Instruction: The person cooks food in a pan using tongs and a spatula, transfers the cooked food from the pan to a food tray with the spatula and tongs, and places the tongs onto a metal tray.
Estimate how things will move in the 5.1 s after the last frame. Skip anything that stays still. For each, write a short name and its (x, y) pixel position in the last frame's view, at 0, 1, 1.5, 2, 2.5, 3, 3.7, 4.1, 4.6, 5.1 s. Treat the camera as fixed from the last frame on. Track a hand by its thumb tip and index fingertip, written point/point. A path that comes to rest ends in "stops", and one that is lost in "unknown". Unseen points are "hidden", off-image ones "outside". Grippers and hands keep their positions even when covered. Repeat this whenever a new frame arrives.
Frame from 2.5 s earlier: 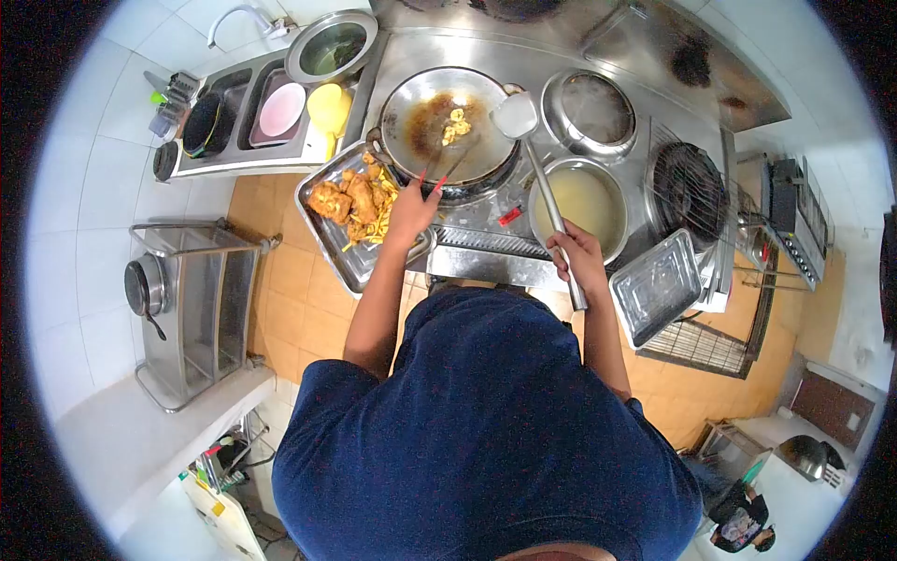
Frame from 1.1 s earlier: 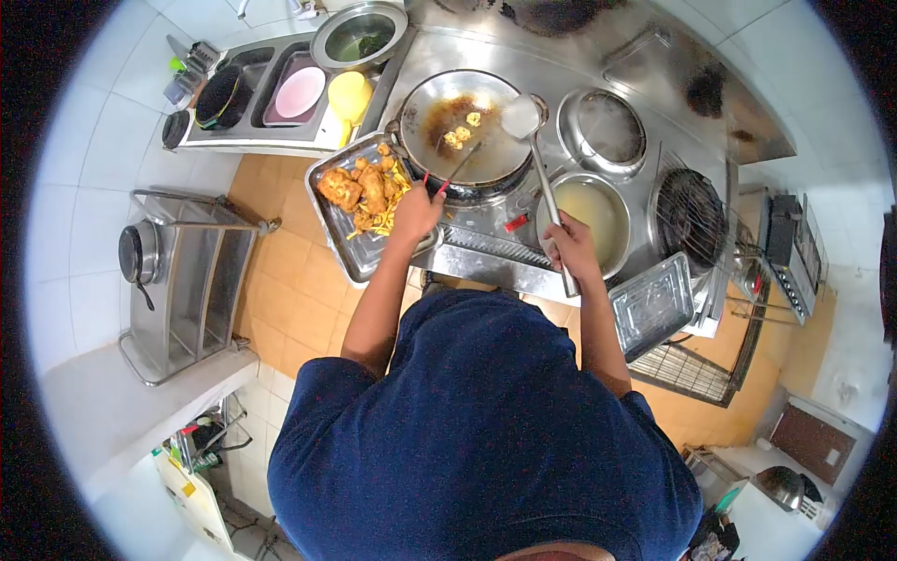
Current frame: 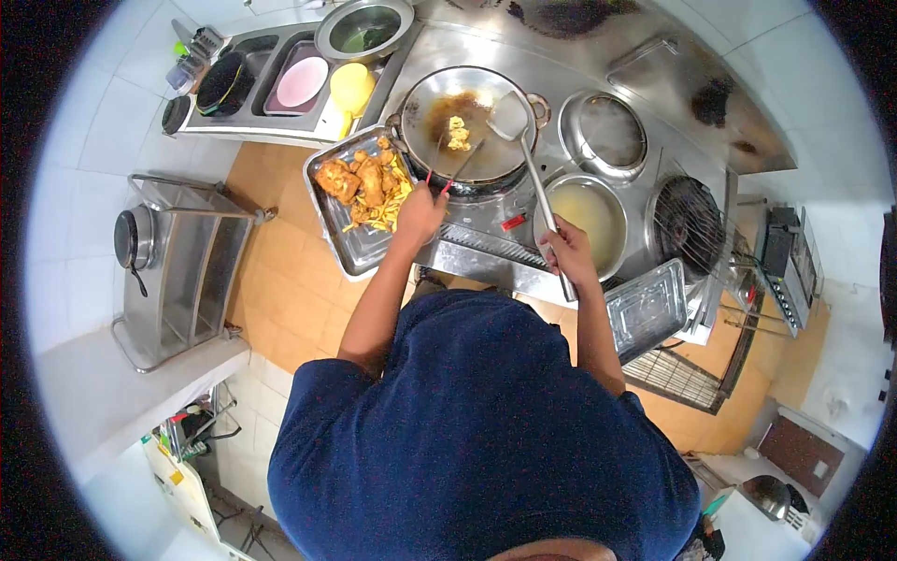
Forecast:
red-handled metal tongs: (450, 163) (462, 159) (438, 173) (456, 161) (440, 175) (458, 165) (445, 170) (453, 160) (448, 158) (419, 160)
long metal spatula: (537, 185) (553, 192) (534, 191) (550, 185) (531, 187) (550, 190) (534, 185) (557, 192) (543, 186) (518, 195)
yellow cooked food pieces: (458, 133) (479, 124) (479, 125) (468, 127) stops
left hand: (446, 196)/(425, 193) (456, 183)/(440, 190) (433, 204)/(413, 215) (449, 184)/(432, 191) (434, 203)/(415, 214) (452, 186)/(434, 194) (437, 199)/(419, 209) (447, 191)/(427, 199) (426, 201)/(426, 214) (394, 191)/(419, 211)
right hand: (547, 233)/(543, 219) (560, 239)/(556, 223) (538, 233)/(533, 220) (555, 236)/(554, 215) (537, 232)/(534, 217) (553, 237)/(553, 218) (543, 238)/(542, 218) (561, 243)/(560, 225) (545, 234)/(542, 227) (510, 249)/(513, 235)

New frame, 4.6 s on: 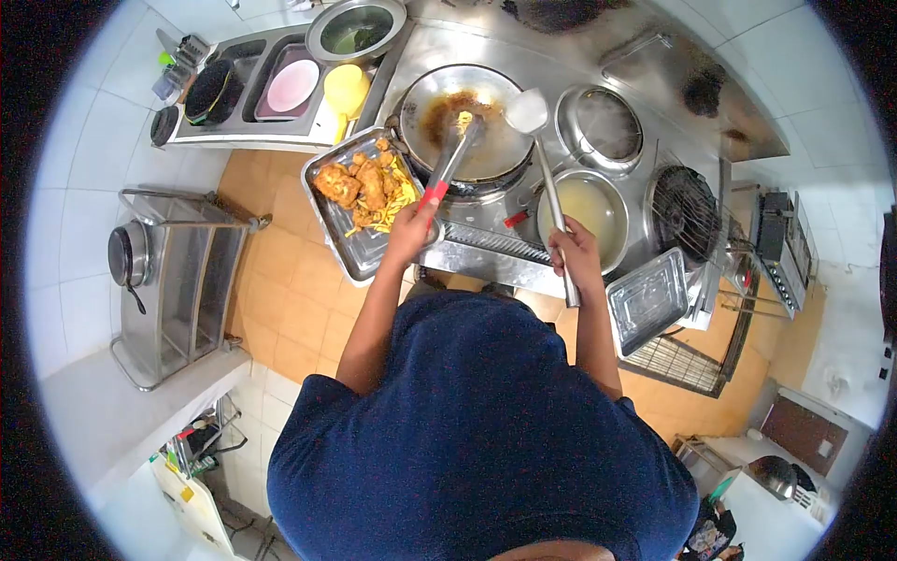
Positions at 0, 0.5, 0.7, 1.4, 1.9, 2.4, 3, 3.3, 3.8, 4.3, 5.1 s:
red-handled metal tongs: (451, 158) (424, 161) (417, 162) (447, 173) (471, 178) (484, 182) (458, 172) (454, 177) (445, 189) (452, 181) (442, 176)
long metal spatula: (549, 184) (525, 194) (531, 199) (546, 177) (546, 178) (532, 173) (550, 178) (550, 178) (544, 179) (542, 177) (510, 180)
left hand: (432, 202)/(431, 215) (400, 194)/(425, 213) (397, 189)/(421, 208) (454, 206)/(470, 212) (489, 213)/(490, 219) (494, 231)/(488, 226) (460, 224)/(448, 224) (455, 228)/(442, 227) (448, 238)/(438, 236) (456, 231)/(444, 228) (450, 226)/(439, 224)
right hand: (553, 232)/(550, 224) (520, 248)/(521, 233) (529, 251)/(530, 238) (558, 237)/(559, 233) (551, 216)/(556, 219) (537, 221)/(539, 218) (553, 224)/(556, 226) (557, 222)/(563, 222) (553, 220)/(557, 221) (553, 218)/(557, 224) (525, 208)/(525, 219)

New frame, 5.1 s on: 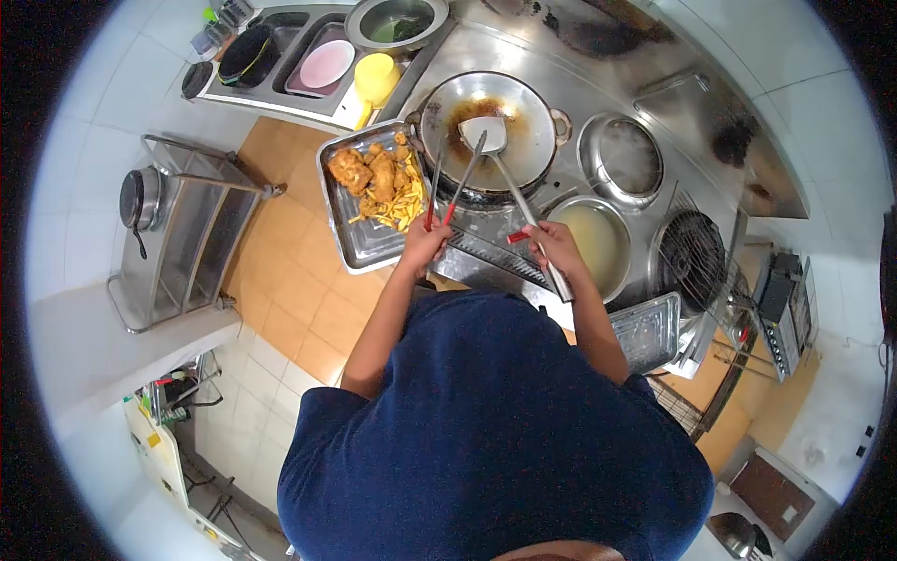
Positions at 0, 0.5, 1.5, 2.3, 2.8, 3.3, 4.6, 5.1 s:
red-handled metal tongs: (451, 181) (453, 180) (464, 178) (459, 174) (459, 174) (458, 177) (450, 184) (481, 178)
long metal spatula: (517, 196) (514, 198) (516, 198) (546, 175) (517, 202) (524, 192) (564, 171) (569, 193)
left hand: (450, 232)/(439, 228) (455, 231)/(442, 226) (460, 221)/(454, 229) (458, 222)/(458, 221) (456, 222)/(454, 225) (456, 224)/(456, 223) (447, 222)/(428, 216) (475, 212)/(455, 215)
right hand: (527, 227)/(525, 238) (526, 233)/(520, 242) (525, 234)/(517, 243) (555, 214)/(550, 224) (527, 236)/(524, 247) (535, 226)/(530, 235) (580, 216)/(587, 215) (573, 234)/(576, 242)

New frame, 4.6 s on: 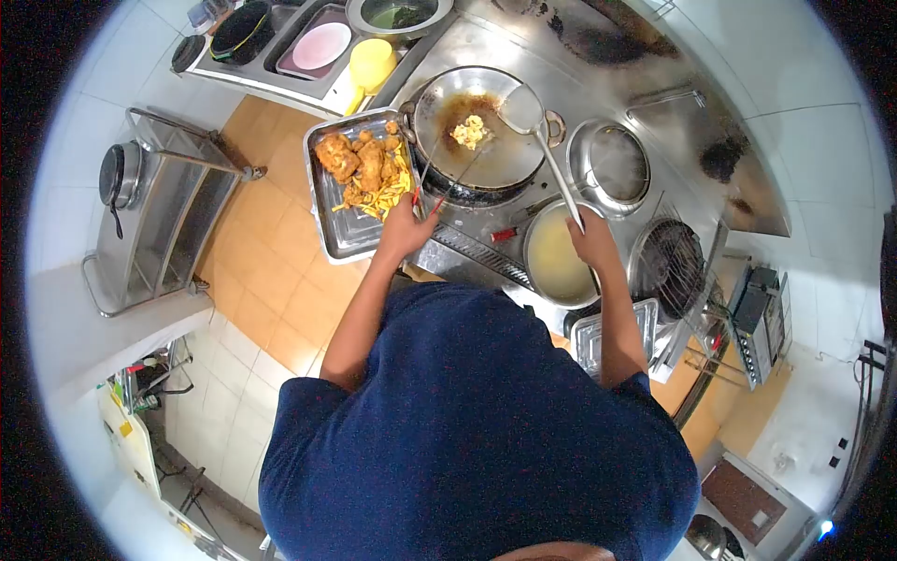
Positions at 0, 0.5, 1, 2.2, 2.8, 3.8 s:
red-handled metal tongs: (442, 178) (473, 174) (473, 173) (454, 165) (451, 141) (451, 144)
long metal spatula: (556, 174) (561, 196) (571, 195) (556, 198) (557, 210) (557, 207)
yellow cooked food pieces: (469, 132) (483, 134) stops
left hand: (436, 216)/(416, 208) (464, 208)/(444, 210) (465, 204)/(442, 202) (438, 188)/(421, 162) (427, 158)/(420, 138) (425, 161)/(418, 144)
right hand: (569, 219)/(576, 219) (562, 237)/(564, 245) (569, 236)/(568, 241) (556, 239)/(556, 249) (557, 250)/(556, 260) (557, 245)/(558, 256)

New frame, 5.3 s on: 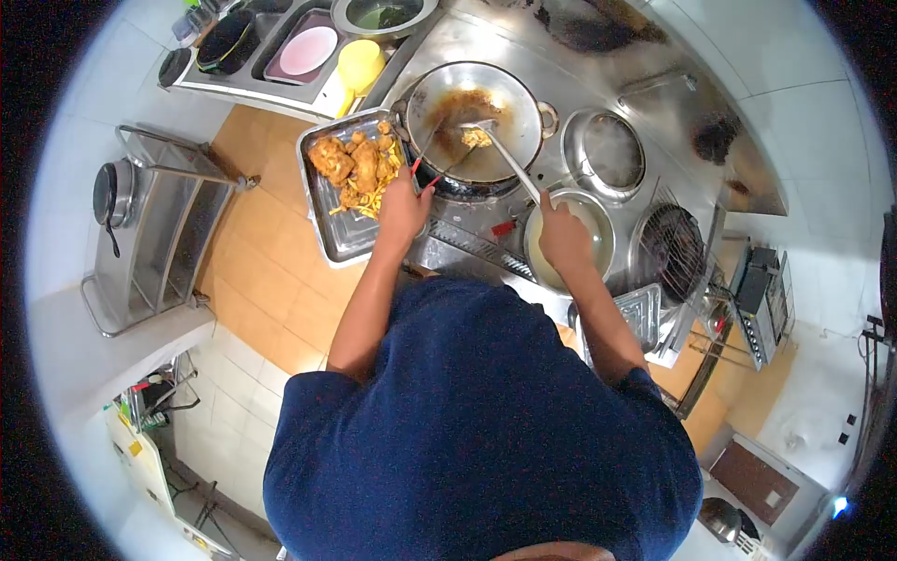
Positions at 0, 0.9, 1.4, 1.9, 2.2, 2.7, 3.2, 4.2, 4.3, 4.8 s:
red-handled metal tongs: (439, 158) (430, 161) (456, 158) (461, 157) (447, 148) (442, 138) (436, 139) (443, 127) (448, 124) (487, 131)
long metal spatula: (526, 182) (529, 184) (552, 187) (554, 194) (574, 176) (576, 136) (541, 163) (508, 170) (505, 166) (536, 199)
yellow cooked food pieces: (475, 137) (474, 135) (476, 133) (476, 133) (476, 133) (476, 133) (461, 117) (465, 92) (467, 93) (518, 108)
left hand: (430, 190)/(411, 179) (420, 187)/(400, 177) (446, 186)/(426, 173) (448, 185)/(429, 173) (432, 177)/(410, 175) (433, 169)/(414, 169) (428, 170)/(408, 169) (433, 157)/(413, 152) (436, 151)/(415, 144) (470, 169)/(451, 153)
right hand: (552, 227)/(547, 195) (553, 242)/(556, 218) (556, 235)/(555, 219) (554, 238)/(556, 230) (586, 205)/(591, 199) (627, 145)/(634, 137) (584, 186)/(587, 181) (525, 208)/(525, 214) (522, 210)/(523, 213) (540, 242)/(533, 245)

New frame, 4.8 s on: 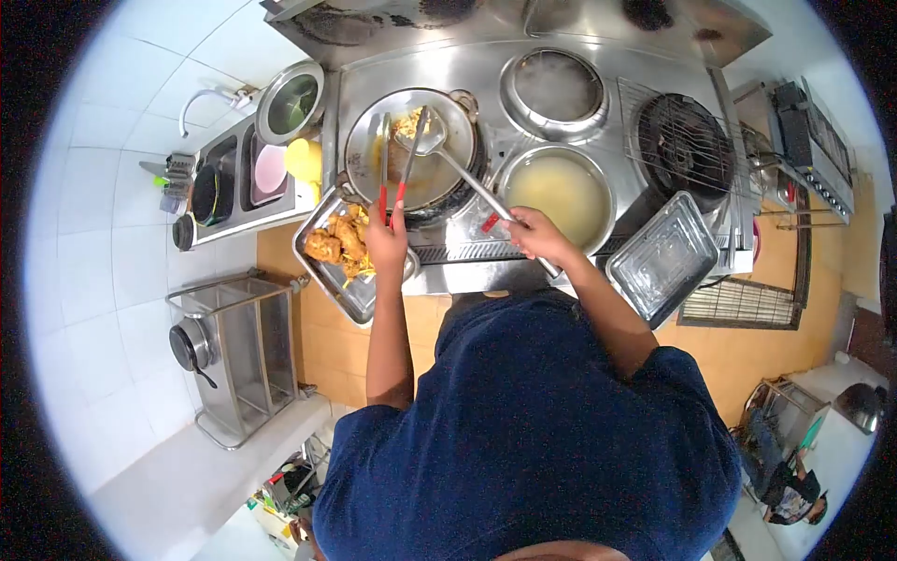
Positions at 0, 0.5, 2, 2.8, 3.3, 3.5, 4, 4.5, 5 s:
red-handled metal tongs: (397, 163) (403, 168) (689, 230) (665, 234) (663, 239) (664, 235) (695, 247) (741, 224) (752, 204)
long metal spatula: (479, 188) (502, 161) (721, 232) (699, 250) (685, 252) (680, 250) (712, 261) (754, 234) (759, 220)
yellow cooked food pieces: (411, 123) (424, 104) (423, 166) stops
empty metal tray: (663, 259) (663, 259) (663, 259) (667, 259) (660, 255) (657, 254) (684, 268) (730, 242) (740, 223)
left hand: (401, 203)/(382, 199) (416, 206)/(412, 212) (678, 272)/(673, 277) (648, 274)/(644, 275) (638, 272)/(634, 263) (639, 271)/(634, 264) (668, 284)/(667, 275) (725, 266)/(722, 257) (738, 248)/(734, 237)
right hand: (505, 225)/(504, 230) (526, 189)/(523, 187) (717, 291)/(717, 290) (688, 314)/(692, 317) (677, 316)/(680, 317) (672, 315)/(676, 312) (698, 328)/(698, 324) (745, 305)/(745, 302) (756, 286)/(756, 287)

